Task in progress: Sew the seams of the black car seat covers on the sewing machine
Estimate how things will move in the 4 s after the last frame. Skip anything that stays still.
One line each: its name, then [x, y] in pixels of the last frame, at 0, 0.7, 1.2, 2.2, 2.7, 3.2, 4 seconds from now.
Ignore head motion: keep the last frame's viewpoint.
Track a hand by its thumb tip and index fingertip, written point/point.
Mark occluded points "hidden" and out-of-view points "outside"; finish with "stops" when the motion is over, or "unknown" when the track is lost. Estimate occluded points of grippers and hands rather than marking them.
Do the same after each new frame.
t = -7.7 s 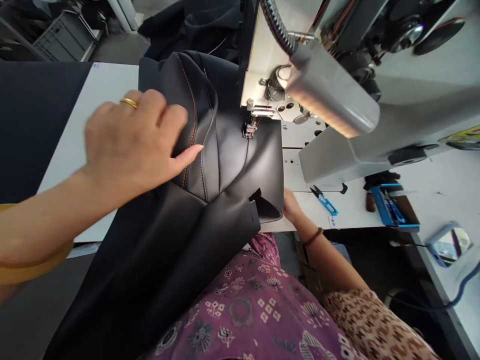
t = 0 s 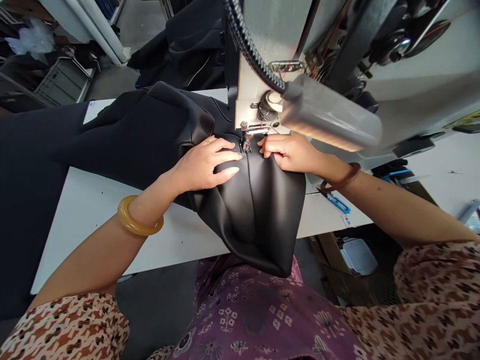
black leather car seat cover: [191, 155] [195, 149] [190, 147] [179, 143] [176, 150] [165, 184] [168, 178]
left hand: [235, 170]/[241, 158] [230, 158]/[237, 154] [215, 151]/[236, 154] [222, 171]/[229, 177] [216, 138]/[224, 141] [218, 197]/[220, 176] [254, 199]/[247, 201]
right hand: [276, 157]/[266, 164] [280, 157]/[270, 165] [274, 151]/[262, 159] [269, 164]/[268, 174] [273, 161]/[260, 166] [291, 193]/[269, 186] [257, 198]/[266, 205]

